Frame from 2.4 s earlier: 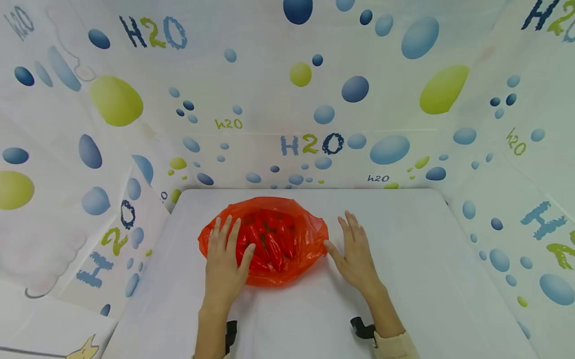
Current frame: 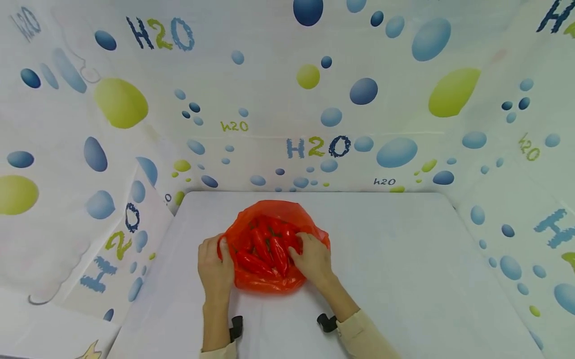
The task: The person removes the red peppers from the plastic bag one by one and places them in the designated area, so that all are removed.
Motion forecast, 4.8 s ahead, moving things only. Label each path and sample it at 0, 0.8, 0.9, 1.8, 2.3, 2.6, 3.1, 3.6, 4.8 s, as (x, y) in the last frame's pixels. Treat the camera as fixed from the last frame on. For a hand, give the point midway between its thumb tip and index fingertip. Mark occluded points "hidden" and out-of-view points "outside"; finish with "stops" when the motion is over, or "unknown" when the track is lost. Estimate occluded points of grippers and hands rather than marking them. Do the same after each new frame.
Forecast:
red chili pepper: (291, 241) (291, 242) (292, 242) (292, 240) (294, 237) (296, 234) (303, 227) (315, 220) (342, 219)
right hand: (286, 242) (286, 246) (286, 246) (287, 246) (289, 244) (292, 241) (298, 235) (310, 227) (338, 222)

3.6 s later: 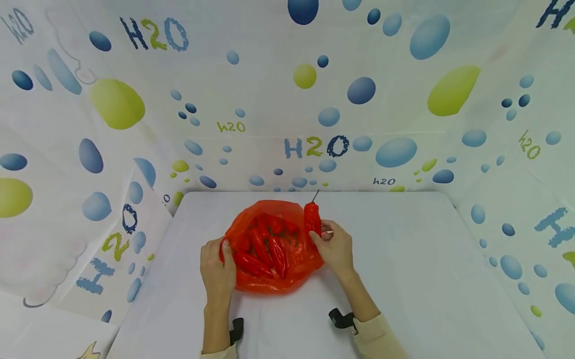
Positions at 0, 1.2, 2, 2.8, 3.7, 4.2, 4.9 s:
red chili pepper: (313, 220) (340, 219) (349, 221) (352, 222) stops
right hand: (308, 228) (336, 222) (346, 225) (351, 224) (353, 222) (353, 218) (340, 215)

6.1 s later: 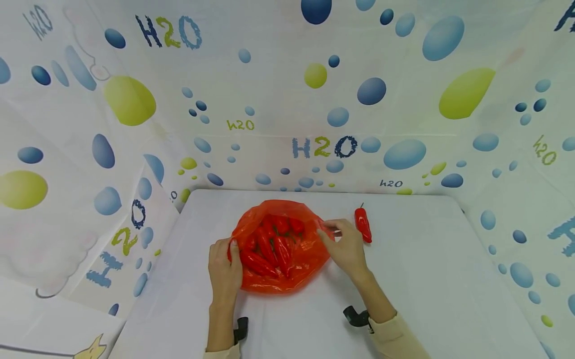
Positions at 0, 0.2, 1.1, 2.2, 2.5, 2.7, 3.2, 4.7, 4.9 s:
red chili pepper: (284, 255) (284, 255) (284, 255) (283, 252) (283, 253) (282, 252) (283, 251) (284, 243) (285, 242)
right hand: (314, 228) (308, 231) (281, 248) (278, 255) (278, 255) (278, 258) (279, 260) (282, 251) (283, 251)

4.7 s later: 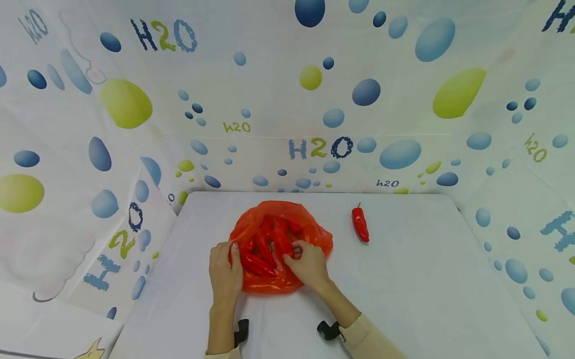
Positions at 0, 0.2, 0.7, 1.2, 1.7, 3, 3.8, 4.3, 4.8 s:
red chili pepper: (282, 243) (283, 242) (288, 236) (296, 232) (307, 227) (335, 219) (346, 222) (347, 224) (351, 226)
right hand: (280, 252) (281, 251) (286, 245) (292, 240) (303, 233) (330, 225) (341, 226) (344, 228) (347, 229)

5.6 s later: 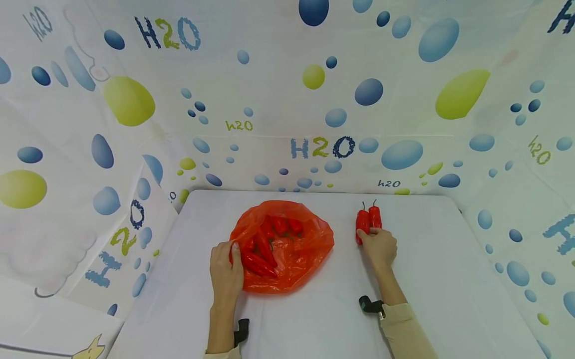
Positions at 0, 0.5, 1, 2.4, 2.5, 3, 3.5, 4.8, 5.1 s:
right hand: (359, 229) (362, 227) (362, 227) (347, 219) (343, 219) (326, 221) (305, 229) (268, 252) (265, 255)

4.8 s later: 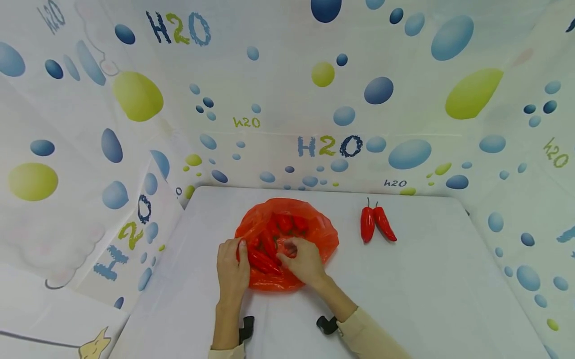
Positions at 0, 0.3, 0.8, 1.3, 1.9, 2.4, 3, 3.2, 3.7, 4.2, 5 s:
red chili pepper: (270, 245) (270, 245) (270, 245) (270, 246) (271, 245) (274, 242) (277, 239) (277, 239) (280, 238) (284, 237) (292, 236)
right hand: (273, 250) (270, 253) (269, 256) (269, 257) (271, 258) (274, 255) (276, 256) (277, 256) (281, 257) (285, 257) (293, 256)

